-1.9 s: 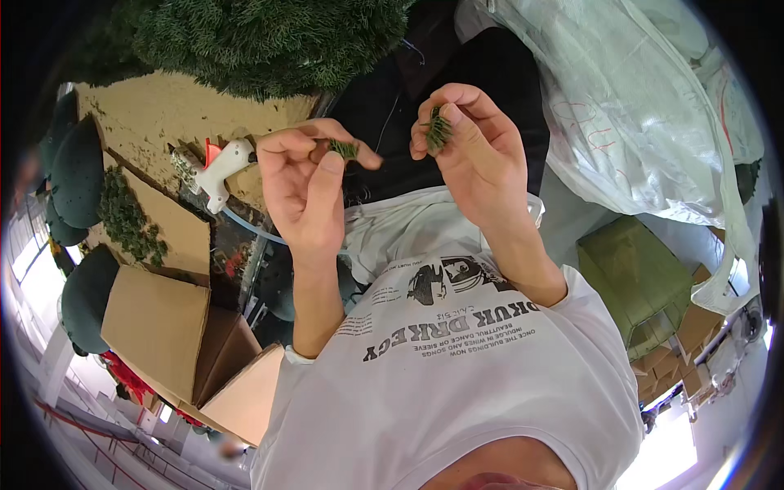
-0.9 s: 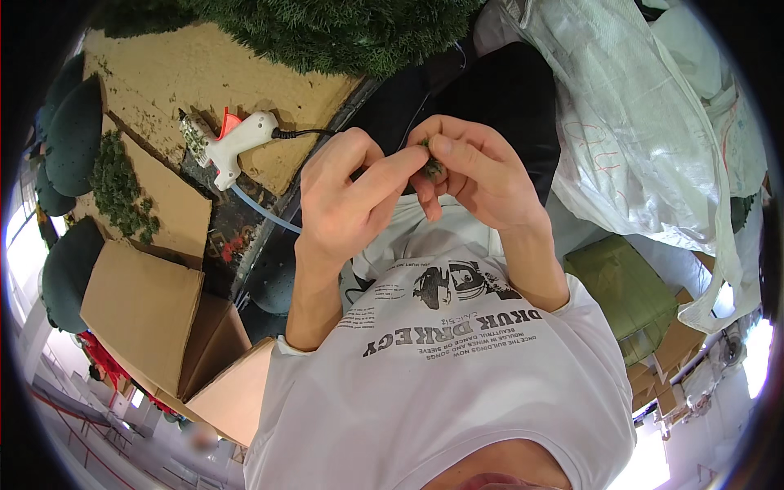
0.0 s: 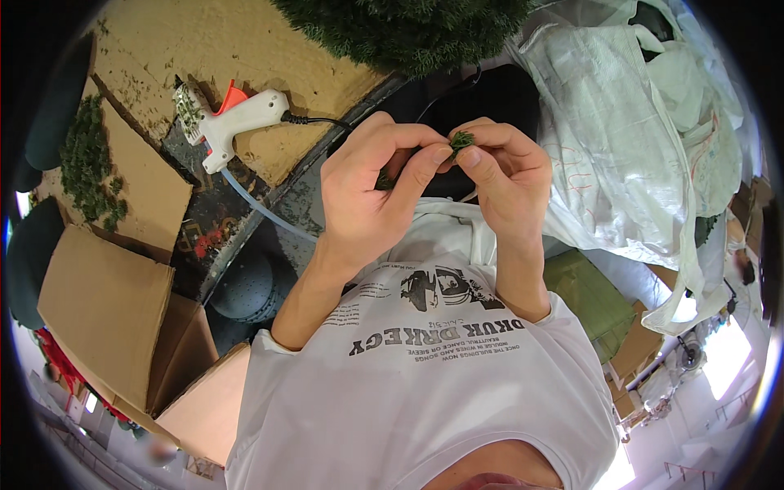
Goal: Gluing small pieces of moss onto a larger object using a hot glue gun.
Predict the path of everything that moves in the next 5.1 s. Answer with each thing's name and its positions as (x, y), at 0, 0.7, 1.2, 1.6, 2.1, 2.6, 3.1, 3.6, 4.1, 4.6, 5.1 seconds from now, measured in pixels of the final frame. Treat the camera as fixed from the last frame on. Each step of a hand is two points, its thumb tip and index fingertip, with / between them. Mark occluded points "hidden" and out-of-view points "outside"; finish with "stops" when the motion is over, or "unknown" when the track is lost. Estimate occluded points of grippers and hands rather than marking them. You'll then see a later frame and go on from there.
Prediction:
small green moss sprig: (461, 143) (439, 46) (432, 52) (431, 51) (433, 50) (432, 57) (428, 54) hidden hidden hidden hidden
small green moss sprig: (385, 180) hidden hidden hidden hidden hidden hidden hidden hidden (358, 92) (348, 90)
left hand: (437, 149)/(437, 139) (415, 63)/(405, 45) (408, 65)/(400, 45) (414, 61)/(404, 44) (415, 62)/(405, 45) (414, 66)/(398, 51) (414, 69)/(399, 55) (428, 54)/(392, 54) (392, 49)/(372, 54) (396, 50)/(372, 56) (390, 44)/(370, 57)
right hand: (461, 154)/(457, 130) (456, 51)/(460, 36) (448, 54)/(454, 40) (447, 53)/(453, 36) (447, 46)/(455, 34) (448, 44)/(461, 42) (436, 44)/(460, 48) (448, 58)/(458, 45) (420, 40)/(455, 42) (420, 51)/(452, 46) (417, 53)/(452, 48)

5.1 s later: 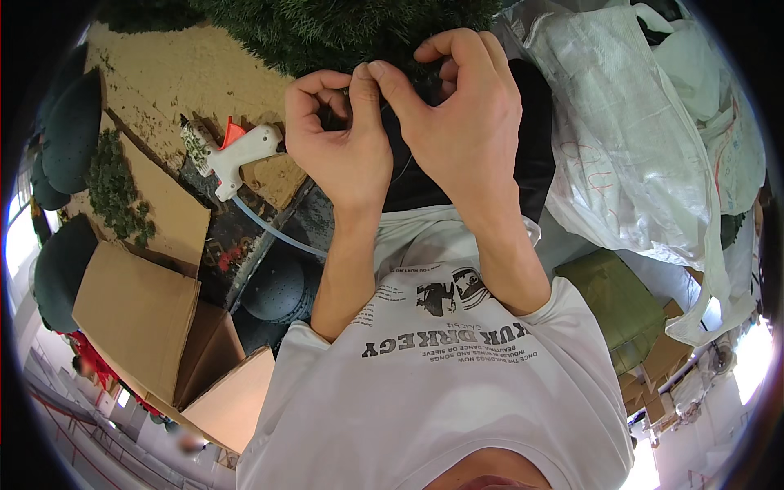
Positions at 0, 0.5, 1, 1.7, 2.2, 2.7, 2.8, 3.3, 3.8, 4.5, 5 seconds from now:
white hot glue gun with orange trigger: (229, 158) (229, 158) (229, 158) (229, 158) (307, 146) (494, 79) (444, 69) (405, 40) (367, 38) (367, 36) (384, 32)
small green moss sprig: (332, 118) (337, 117) (344, 157) (202, 251) hidden hidden hidden hidden hidden hidden hidden
left hand: (366, 67)/(349, 82) (373, 70)/(354, 85) (289, 132)/(340, 115) (193, 259)/(208, 233) (171, 221)/(183, 208) (328, 92)/(313, 52) (337, 96)/(321, 53) (354, 116)/(336, 56) stops
right hand: (394, 71)/(428, 61) (392, 73)/(428, 61) (358, 184)/(343, 146) (261, 162)/(235, 132) (343, 167)/(319, 138) (510, 161)/(498, 101) (468, 141)/(471, 85) (449, 99)/(446, 71) (417, 82)/(435, 63) (423, 84)/(435, 53) (435, 79)/(443, 38)

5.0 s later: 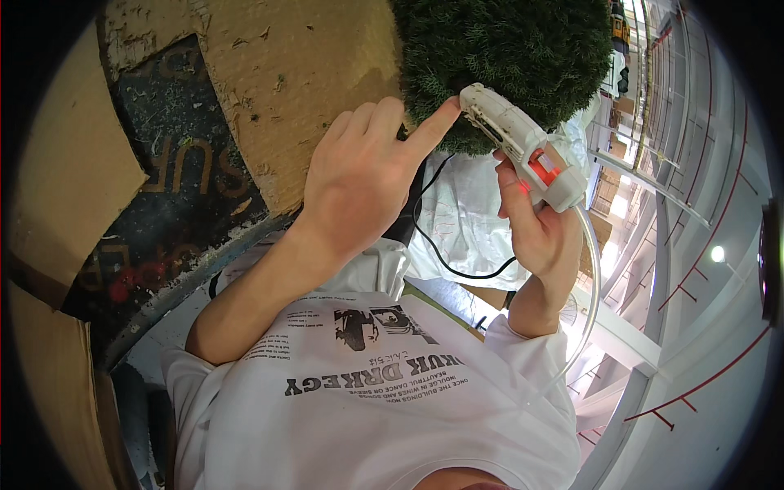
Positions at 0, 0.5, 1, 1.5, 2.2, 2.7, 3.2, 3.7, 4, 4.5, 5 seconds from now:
white hot glue gun with orange trigger: (522, 145) (522, 144) (521, 144) (523, 145) (516, 144) (248, 120) (296, 100) stops
small green moss sprig: hidden hidden hidden hidden hidden (160, 384) (352, 131) (415, 63) (418, 62) (417, 62) hidden
left hand: (401, 154)/(452, 107) (400, 153)/(451, 107) (401, 155)/(452, 106) (402, 153)/(452, 104) (409, 152)/(444, 118) (171, 378)/(144, 350) (360, 141)/(341, 97) (404, 78)/(411, 54) (413, 77)/(410, 57) (408, 68)/(399, 57) (409, 67)/(396, 52)
right hand: (501, 173)/(505, 147) (503, 171)/(504, 155) (503, 172)/(504, 162) (504, 172)/(507, 161) (478, 192)/(483, 150) (269, 162)/(290, 79) (420, 121)/(441, 86) (417, 126)/(437, 88) (419, 128)/(436, 91) (418, 127)/(437, 91) (435, 135)/(442, 103)

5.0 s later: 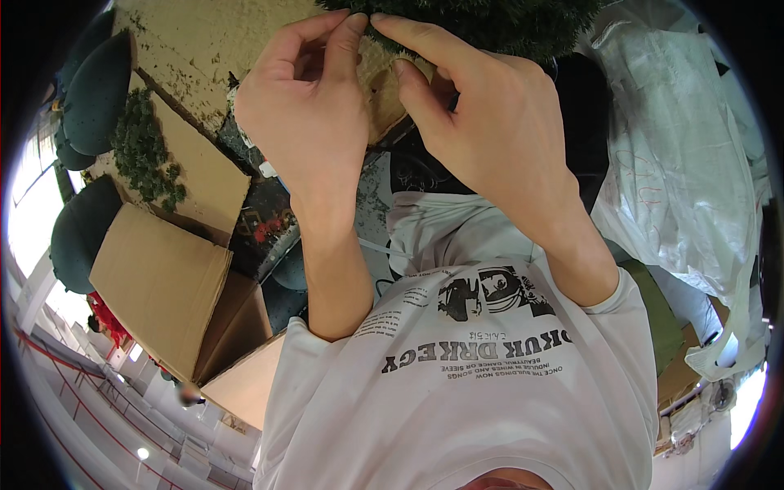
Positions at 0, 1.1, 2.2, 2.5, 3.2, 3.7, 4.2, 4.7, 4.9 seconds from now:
large moss-covered form: (472, 17) (472, 17) (472, 17) (472, 17) (472, 17) (472, 17) (472, 17) (472, 17) outside
left hand: (352, 25)/(337, 23) (353, 16)/(335, 22) (357, 32)/(360, 16) (355, 24)/(362, 10) (363, 8)/(357, 5) (364, 14)/(364, 1) (374, 16)/(356, 8) (365, 14)/(352, 11) (362, 17)/(352, 12)

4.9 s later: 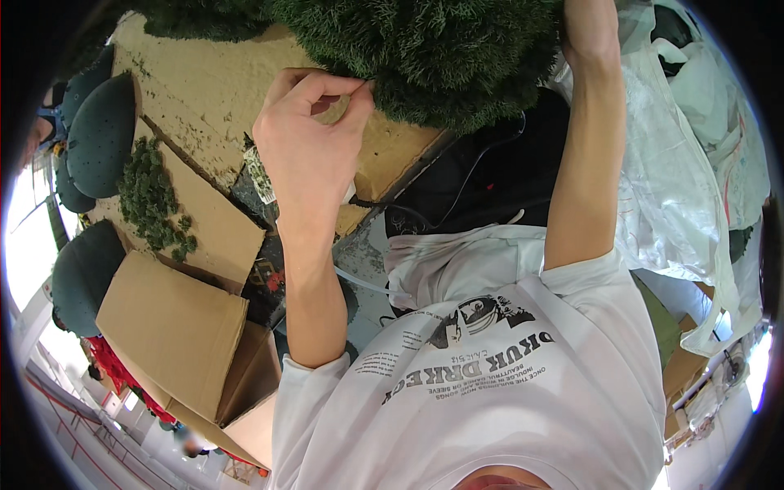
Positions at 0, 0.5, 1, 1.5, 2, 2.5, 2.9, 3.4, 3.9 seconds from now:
large moss-covered form: (426, 49) (426, 42) (429, 44) (421, 33) (421, 33) (421, 33) (421, 33) (449, 27) (420, 27)
left hand: (363, 89)/(355, 84) (364, 84)/(354, 77) (425, 140)/(371, 85) (277, 87)/(256, 68) (368, 71)/(309, 66) (380, 70)/(330, 39) (371, 79)/(325, 38) unknown
right hand: outside outside outside (486, 118)/(490, 142) (395, 78)/(437, 124) (420, 75)/(446, 124) (403, 81)/(450, 124) (408, 78)/(452, 97) (396, 77)/(443, 81)

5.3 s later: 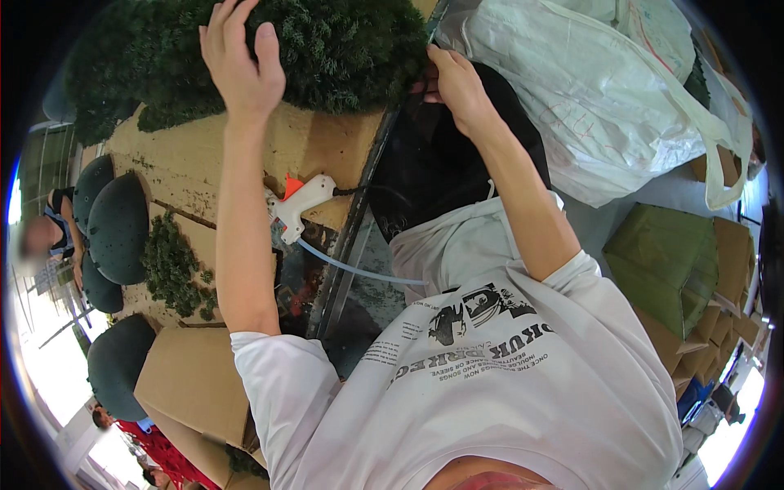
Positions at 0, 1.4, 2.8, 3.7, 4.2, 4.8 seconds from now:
white hot glue gun with orange trigger: (292, 206) (293, 200) (502, 77) (485, 55) (458, 29) (426, 20)
large moss-covered form: (328, 47) outside stops
left hand: (262, 22)/outside outside (394, 18)/outside outside unknown
right hand: (428, 48)/(416, 63) (329, 196)/(309, 170) (486, 99)/(482, 87) (462, 73)/(465, 69) (439, 50)/(448, 44) (412, 33)/(425, 29)

